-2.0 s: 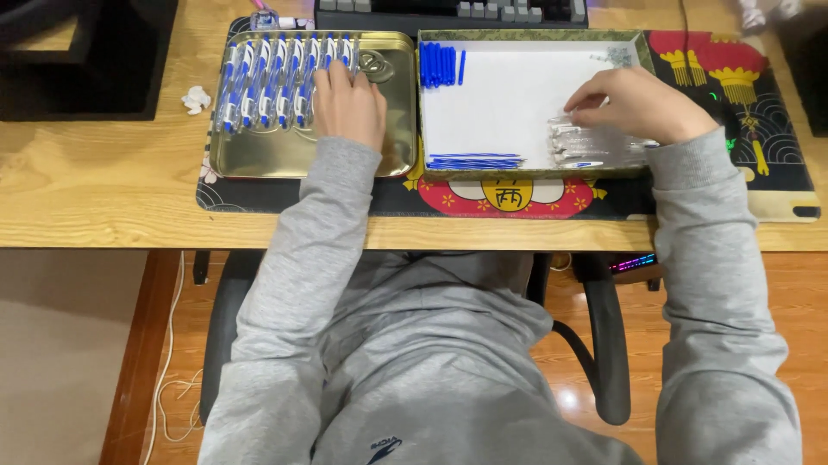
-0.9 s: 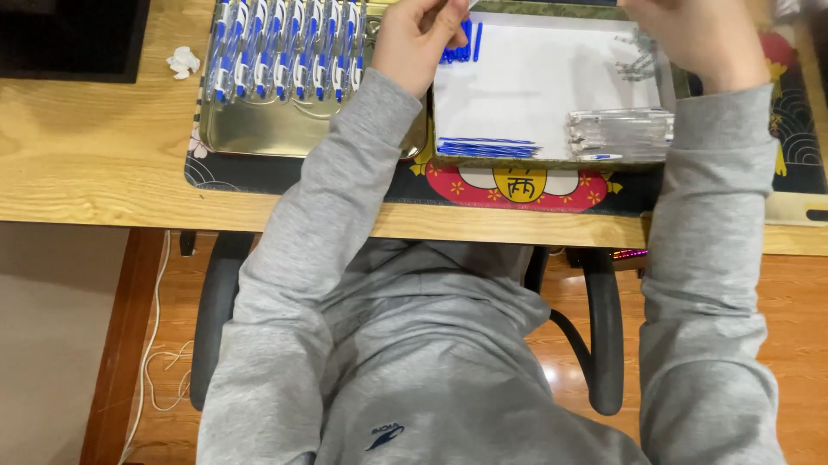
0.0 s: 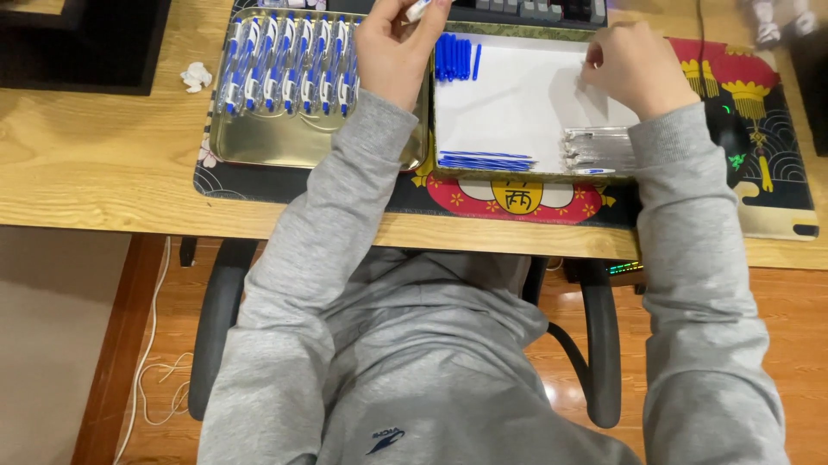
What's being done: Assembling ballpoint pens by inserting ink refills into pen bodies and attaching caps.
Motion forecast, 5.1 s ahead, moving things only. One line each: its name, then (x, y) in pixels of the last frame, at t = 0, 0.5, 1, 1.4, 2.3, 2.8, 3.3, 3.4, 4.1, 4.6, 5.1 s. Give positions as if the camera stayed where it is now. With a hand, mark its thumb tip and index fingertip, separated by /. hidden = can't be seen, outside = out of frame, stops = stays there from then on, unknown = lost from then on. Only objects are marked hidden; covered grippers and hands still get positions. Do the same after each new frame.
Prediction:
clear pen barrel with white clip: (424, 6) (480, 45) (475, 65) (475, 68) (464, 50) (464, 54) (455, 48) (455, 46) (461, 50) (467, 66) (465, 67)
small metal spring: hidden (530, 43) (513, 50) (506, 64) hidden hidden hidden hidden hidden hidden hidden
thin blue ink refill: hidden hidden hidden hidden hidden (488, 151) (507, 64) (505, 64) (507, 52) (548, 27) (546, 29)
left hand: (443, 2)/outside (485, 52)/(490, 25) (490, 66)/(489, 52) (491, 69)/(490, 59) (483, 49)/(479, 34) (483, 52)/(472, 45) (478, 46)/(478, 40) (482, 41)/(480, 46) (499, 54)/(488, 46) (488, 62)/(487, 54) (486, 64)/(485, 53)
right hand: (596, 63)/(596, 67) (539, 43)/(536, 41) (520, 53)/(518, 53) (510, 60)/(507, 63) (492, 149)/(493, 145) (496, 147)/(500, 152) (523, 76)/(522, 83) (523, 78)/(522, 82) (523, 54)/(520, 51) (577, 14)/(563, 10) (568, 17)/(553, 18)

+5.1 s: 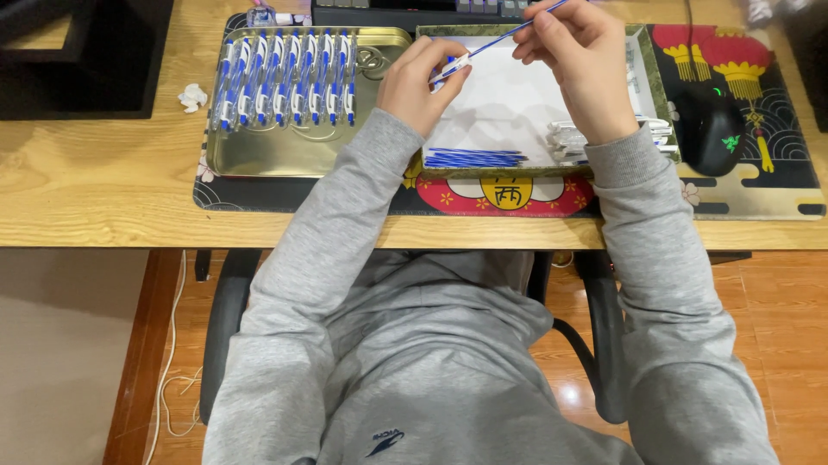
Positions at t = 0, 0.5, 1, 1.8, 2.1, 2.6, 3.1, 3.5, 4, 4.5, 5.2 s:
clear pen barrel with white clip: (445, 72) (444, 68) (445, 69) (446, 73) (447, 77) (445, 75) (446, 76) (441, 76) (442, 75) (444, 79) (462, 56)
blue pen plunger cap: hidden hidden hidden (503, 59) (503, 33) (490, 46) (489, 49) (483, 54) (481, 54) (473, 63) (504, 29)
right hand: (536, 17)/(523, 19) (479, 84)/(470, 76) (477, 91)/(467, 78) (505, 51)/(500, 16) (513, 21)/(516, 14) (496, 40)/(503, 33) (495, 44)/(506, 39) (493, 49)/(499, 42) (492, 52)/(486, 48) (477, 67)/(470, 61) (518, 24)/(506, 23)

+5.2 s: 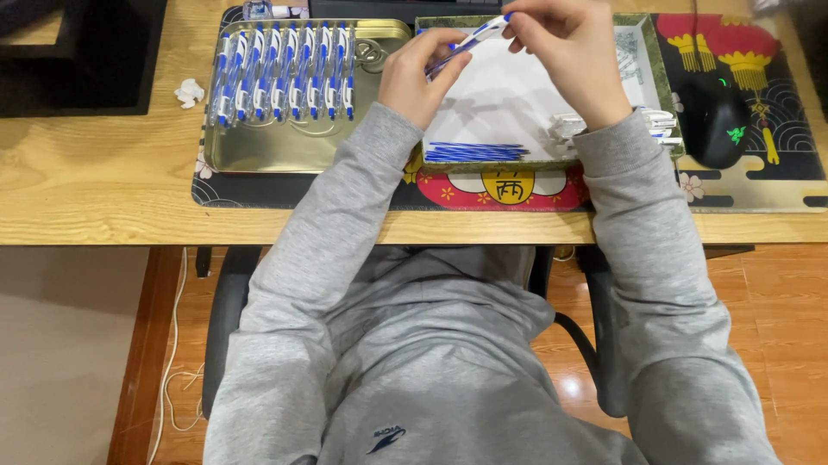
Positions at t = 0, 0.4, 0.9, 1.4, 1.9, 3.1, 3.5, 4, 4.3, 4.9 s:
clear pen barrel with white clip: hidden hidden hidden hidden hidden (603, 118) (601, 109) (501, 45) (503, 35) (453, 20)
left hand: (465, 54)/(464, 40) (463, 54)/(468, 41) (334, 9)/(330, 14) (373, 99)/(384, 61) (363, 96)/(370, 69) (362, 68)/(365, 31) (380, 56)/(390, 33) (469, 85)/(472, 65) (455, 78)/(458, 72) (436, 47)/(434, 36)
right hand: (520, 12)/(508, 11) (505, 25)/outside unknown

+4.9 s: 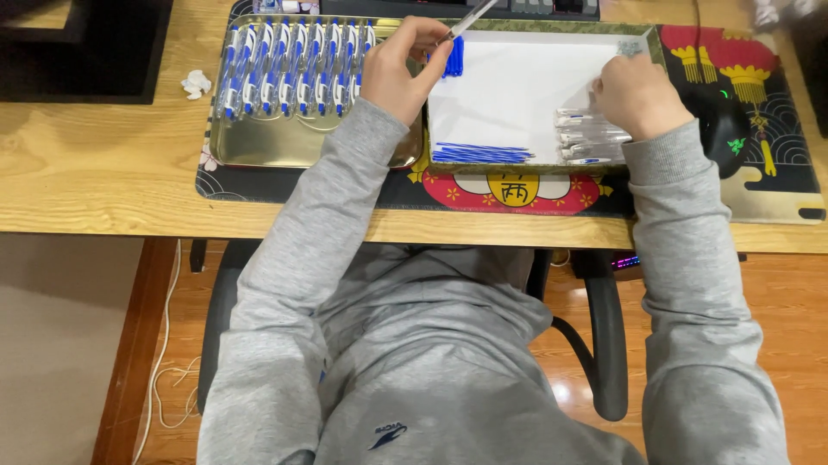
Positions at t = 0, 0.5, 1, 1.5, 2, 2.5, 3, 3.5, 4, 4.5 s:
clear pen barrel with white clip: (468, 21) (475, 23) (480, 22) (487, 20) (498, 18) (481, 30) (449, 18) (423, 45) (446, 71) (458, 79)
small metal spring: hidden hidden hidden hidden hidden (553, 39) (545, 39) (539, 40) (512, 51) (487, 74)
left hand: (450, 47)/(449, 36) (452, 48)/(452, 37) (452, 50)/(452, 37) (452, 52)/(452, 39) (442, 41)/(444, 14) (444, 38)/(445, 29) (429, 27)/(421, 23) (453, 44)/(429, 36) (472, 72)/(469, 57) (477, 78)/(475, 74)
right hand: (600, 82)/(617, 110) (614, 78)/(622, 94) (615, 74)/(627, 93) (608, 69)/(617, 87) (575, 57)/(577, 53) (564, 45)/(556, 43) (549, 40)/(545, 39) (545, 42)/(544, 45) (509, 63)/(506, 53) (485, 75)/(485, 85)

